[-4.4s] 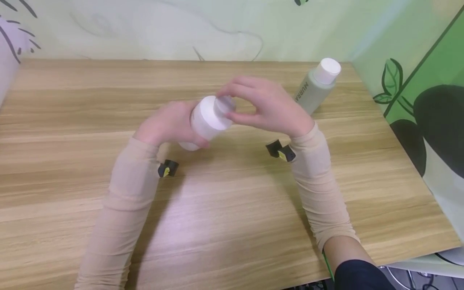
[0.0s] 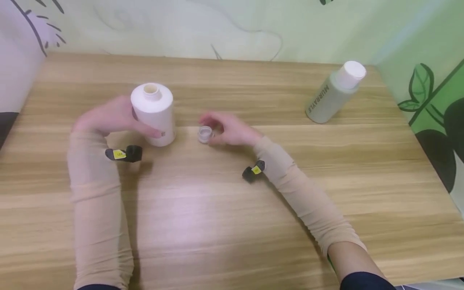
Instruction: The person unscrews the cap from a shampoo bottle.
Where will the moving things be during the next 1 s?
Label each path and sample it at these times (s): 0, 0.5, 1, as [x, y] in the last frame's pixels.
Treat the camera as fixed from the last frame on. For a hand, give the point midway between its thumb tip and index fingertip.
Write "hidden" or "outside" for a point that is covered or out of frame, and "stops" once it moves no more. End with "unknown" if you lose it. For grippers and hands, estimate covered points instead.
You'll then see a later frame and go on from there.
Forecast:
left hand: [164, 123] [162, 123] [145, 102]

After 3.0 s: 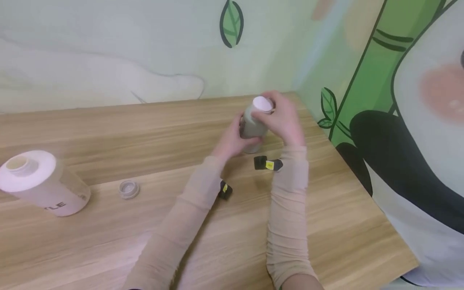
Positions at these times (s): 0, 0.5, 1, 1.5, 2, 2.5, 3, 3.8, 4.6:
gray-green shampoo bottle: [253, 129] [249, 122] [217, 125] [174, 149] [161, 156] [155, 158] [153, 158] [153, 160] [155, 160]
white bottle cap: [262, 106] [261, 99] [231, 103] [188, 128] [179, 135] [172, 141] stops
left hand: [250, 126] [247, 120] [219, 126] [178, 152] [167, 158] [162, 161] stops
right hand: [253, 109] [252, 101] [221, 107] [181, 132] [171, 142] stops

